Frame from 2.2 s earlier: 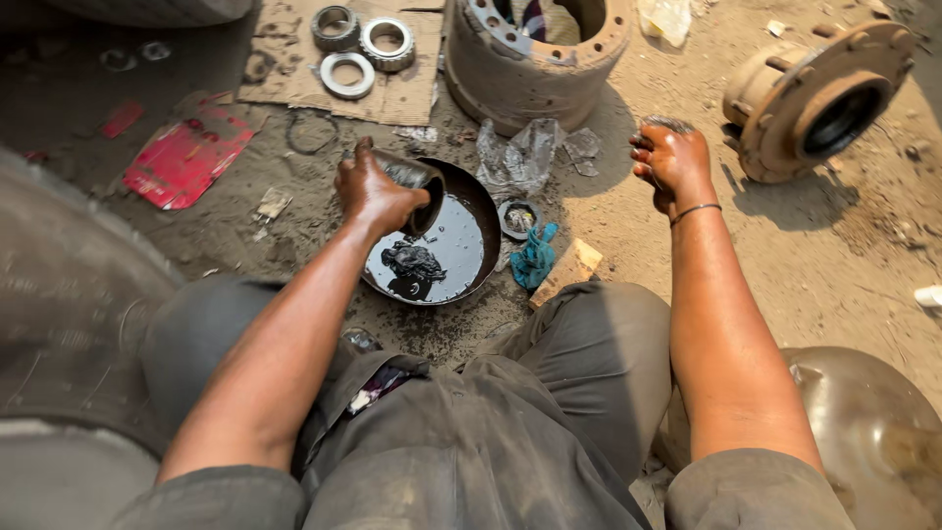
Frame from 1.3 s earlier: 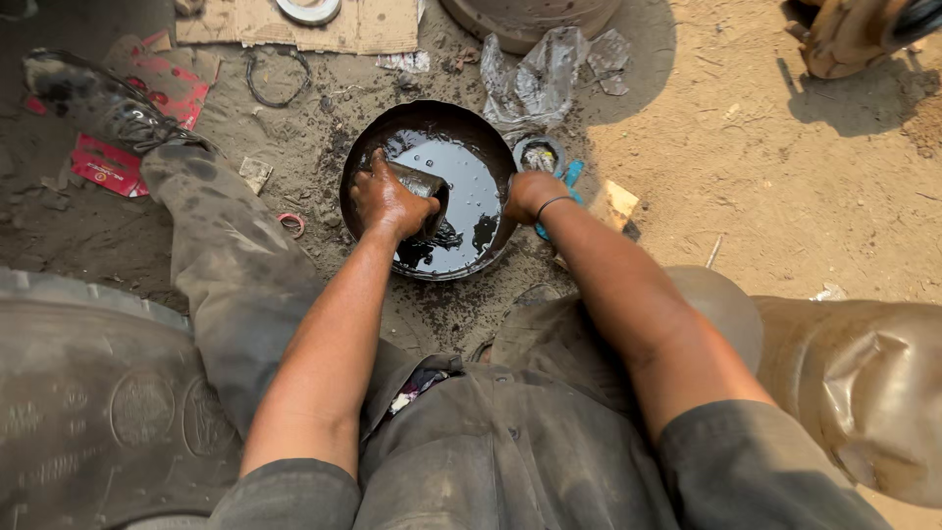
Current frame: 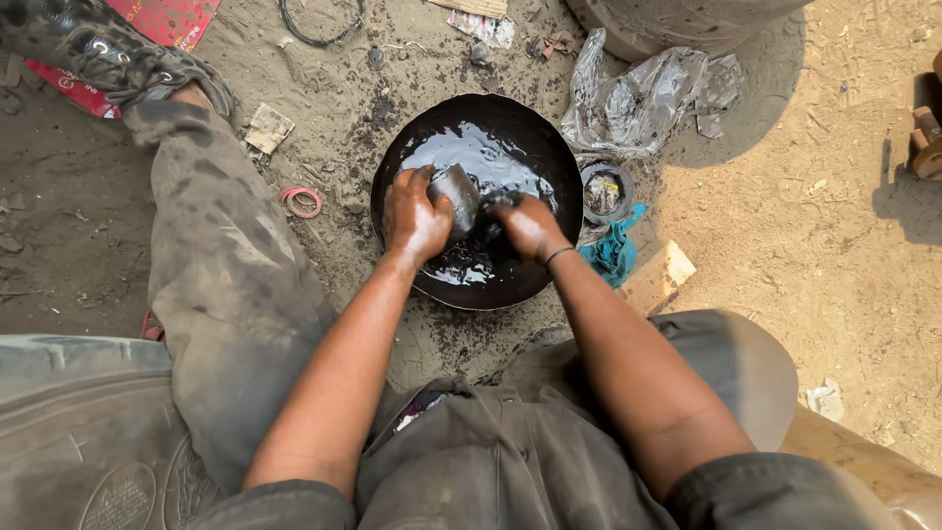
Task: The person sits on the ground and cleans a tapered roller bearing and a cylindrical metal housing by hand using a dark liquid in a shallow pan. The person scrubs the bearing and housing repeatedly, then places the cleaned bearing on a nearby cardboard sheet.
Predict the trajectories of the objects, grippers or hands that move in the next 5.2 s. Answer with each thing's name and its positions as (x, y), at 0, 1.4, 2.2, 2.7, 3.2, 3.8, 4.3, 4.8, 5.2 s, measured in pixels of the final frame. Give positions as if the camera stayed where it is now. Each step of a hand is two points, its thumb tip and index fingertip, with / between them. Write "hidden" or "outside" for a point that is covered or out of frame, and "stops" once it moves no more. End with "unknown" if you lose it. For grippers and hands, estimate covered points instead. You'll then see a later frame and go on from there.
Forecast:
dark cylindrical metal housing: (452, 202) (469, 204) (455, 222) (464, 223) (476, 227) (448, 230) (475, 209) (476, 201) (473, 212)
black oil-soaked rag: (497, 212) (520, 209) (491, 205) (487, 193) (505, 197) (479, 183) (506, 257) (502, 175) (485, 177)
left hand: (441, 197)/(429, 168) (461, 185)/(449, 170) (431, 192)/(439, 194) (467, 193)/(465, 201) (470, 188)/(465, 194) (449, 168)/(439, 201) (440, 152)/(443, 185) (503, 253)/(443, 143) (474, 253)/(451, 150)
right hand: (503, 221)/(500, 216) (493, 242)/(521, 207) (497, 218)/(501, 195) (493, 191)/(499, 195) (500, 183)/(482, 196) (467, 200)/(488, 201) (506, 177)/(468, 198) (494, 167)/(477, 198) (481, 178)/(475, 190)

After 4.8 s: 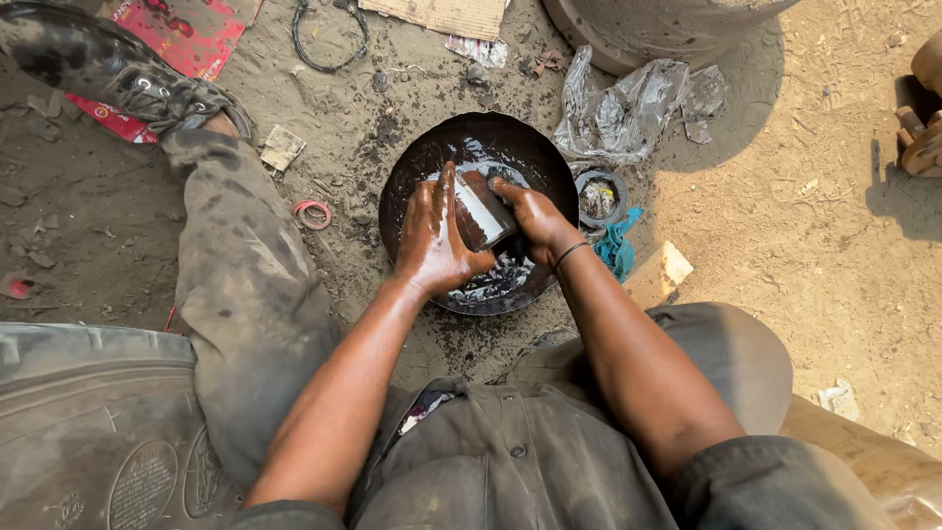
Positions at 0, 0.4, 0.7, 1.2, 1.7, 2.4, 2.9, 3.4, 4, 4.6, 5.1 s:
dark cylindrical metal housing: (478, 212) (476, 222) (489, 207) (475, 203) (483, 220) (459, 205) (445, 226) (449, 221) (457, 214) (458, 204) (460, 200)
black oil-soaked rag: (502, 185) (488, 188) (517, 253) (500, 177) (495, 190) (485, 266) (514, 226) (480, 199) (501, 226) (485, 257) (492, 214)
left hand: (505, 259)/(446, 158) (478, 261)/(453, 164) (492, 255)/(455, 143) (482, 252)/(435, 164) (486, 262)/(449, 181) (472, 217)/(425, 187) (462, 234)/(408, 220) (474, 240)/(409, 209) (486, 245)/(414, 193) (480, 223)/(411, 186) (479, 234)/(422, 189)
right hand: (495, 179)/(480, 209) (483, 190)/(477, 202) (522, 173)/(478, 188) (499, 172)/(496, 192) (486, 177)/(470, 198) (484, 225)/(461, 248) (502, 252)/(505, 238) (487, 216)/(475, 196) (491, 231)/(491, 233) (476, 235)/(471, 250) (495, 220)/(510, 211)

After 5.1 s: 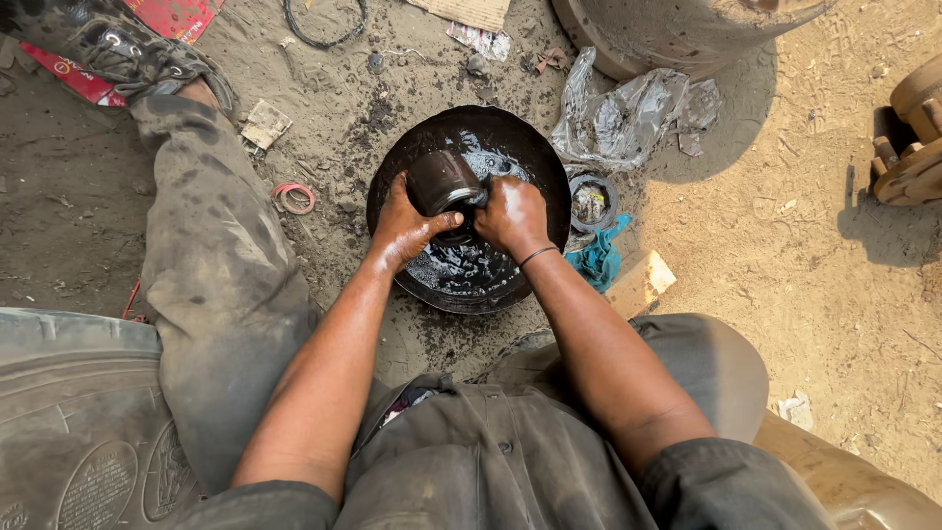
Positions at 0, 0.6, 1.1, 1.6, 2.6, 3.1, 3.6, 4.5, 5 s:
dark cylindrical metal housing: (445, 185) (442, 194) (424, 204) (433, 213) (432, 206) (428, 210) (428, 218) stops
black oil-soaked rag: (477, 203) (464, 240) (487, 229) (499, 221) (452, 231) (436, 238) (441, 246) (472, 214) (512, 202)
left hand: (463, 223)/(405, 171) (457, 214)/(391, 183) (440, 207)/(395, 203) (429, 207)/(414, 212) (453, 230)/(387, 187) (448, 217)/(395, 199) (447, 220)/(387, 205) (432, 197)/(377, 213) (430, 195)/(374, 209)
right hand: (480, 210)/(496, 201) (468, 216)/(463, 225) (501, 233)/(515, 227) (492, 240)/(505, 220) (470, 248)/(458, 234) (434, 270)/(437, 251) (457, 254)/(460, 248) (505, 212)/(501, 223) (498, 244)/(515, 200)

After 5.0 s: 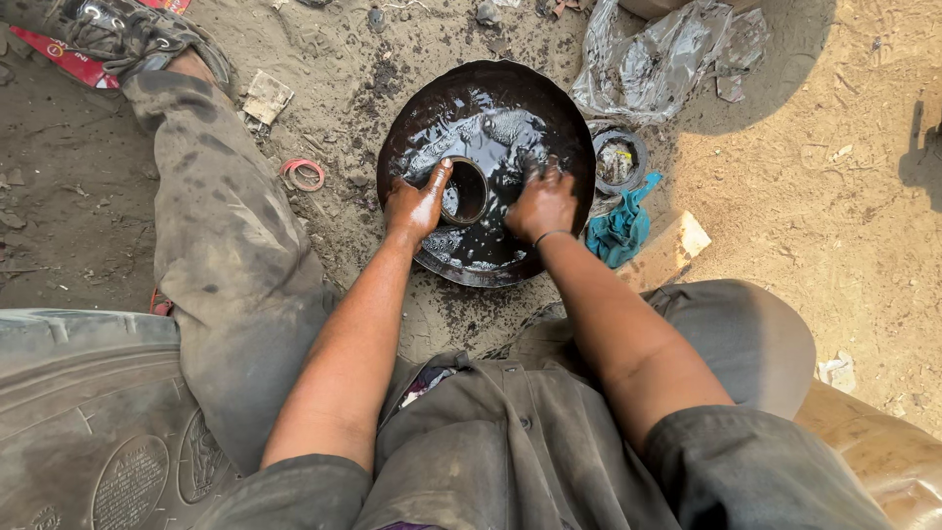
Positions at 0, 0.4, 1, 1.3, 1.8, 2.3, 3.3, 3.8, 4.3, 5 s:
dark cylindrical metal housing: (453, 191) (449, 183) (468, 201) (487, 197) (466, 189) (511, 213) (465, 207) (482, 204) (480, 214) (483, 188)
black oil-soaked rag: (536, 166) (511, 196) (487, 181) (503, 160) (491, 151) (521, 152) (477, 161) (513, 163) (501, 158) (512, 147)
left hand: (448, 165)/(392, 182) (428, 156)/(427, 186) (446, 180)/(496, 198) (453, 178)/(484, 199) (436, 159)/(486, 183) (472, 189)/(508, 213) (452, 139)/(455, 172) (432, 137)/(455, 161) (463, 134)/(447, 193) (455, 138)/(465, 159)
right hand: (522, 212)/(538, 165) (508, 202)/(509, 191) (483, 179)/(493, 156) (499, 147)/(491, 133) (485, 160)/(505, 134) (504, 154)/(491, 165) (472, 178)/(491, 148) (536, 153)/(482, 183) (490, 143)/(503, 144) (531, 139)/(487, 167)

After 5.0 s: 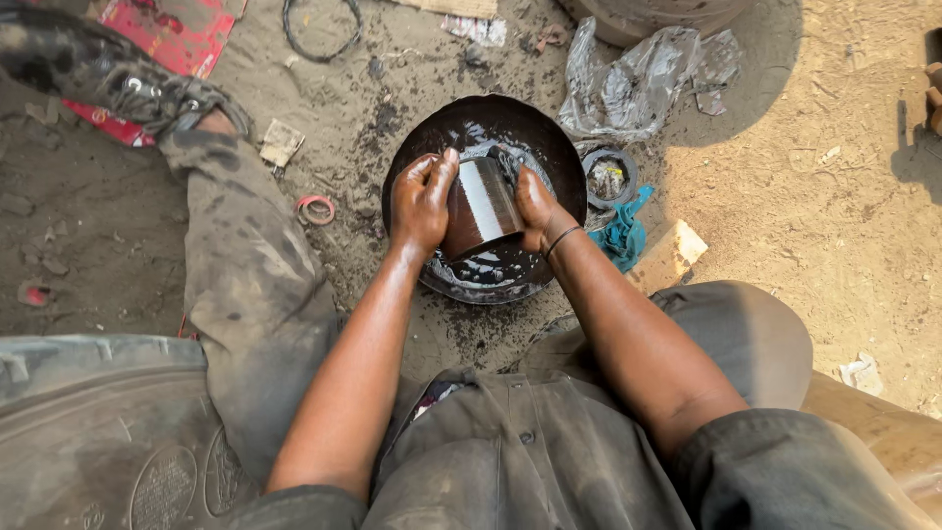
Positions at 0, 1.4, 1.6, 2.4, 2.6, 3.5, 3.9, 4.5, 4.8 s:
dark cylindrical metal housing: (480, 206) (459, 221) (464, 221) (461, 228) (460, 238) (458, 237) (465, 222) (463, 237) (460, 235)
black oil-soaked rag: (506, 168) (463, 236) (458, 232) (461, 243) (466, 261) (468, 233) (469, 219) (472, 236) (474, 244)
left hand: (448, 161)/(460, 179) (427, 192)/(436, 208) (426, 189)/(436, 210) (434, 193)/(437, 214) (440, 196)/(436, 213) (444, 195)/(435, 206) (438, 193)/(434, 202) (448, 197)/(435, 204) (448, 195)/(432, 202)
right hand: (523, 159)/(484, 187) (462, 209)/(452, 212) (443, 248)/(457, 229) (449, 262)/(462, 248) (463, 291)/(466, 268) (474, 286)/(472, 273) (456, 231)/(455, 223) (482, 261)/(481, 251) (472, 284)/(474, 268)

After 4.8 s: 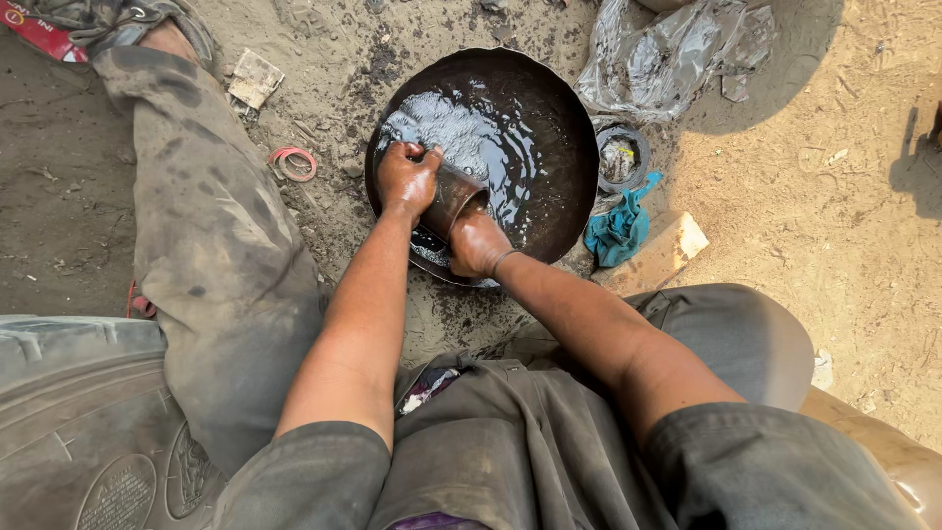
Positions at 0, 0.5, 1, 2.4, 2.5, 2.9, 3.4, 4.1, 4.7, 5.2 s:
dark cylindrical metal housing: (450, 199) (442, 197) (452, 191) (468, 179) (468, 189) (463, 187) (460, 202) (461, 177) (465, 189) (467, 188)
black oil-soaked rag: (467, 211) (470, 227) (458, 224) (448, 206) (449, 204) (452, 194) (451, 202) (448, 214) (495, 178) (535, 149)
left hand: (440, 151)/(421, 158) (421, 153)/(412, 167) (421, 149)/(419, 151) (440, 139)/(441, 160) (451, 142)/(445, 158) (435, 149)/(447, 167) (440, 155)/(440, 171) (465, 154)/(420, 139) (489, 185)/(440, 139) (478, 166)/(422, 147)
right hand: (459, 254)/(461, 236) (459, 206)/(460, 203) (447, 233)/(443, 211) (441, 225)/(445, 223) (455, 245)/(460, 235) (444, 211)/(441, 210) (463, 237)/(458, 227) (437, 208)/(443, 193) (477, 236)/(468, 218) (530, 180)/(550, 153)

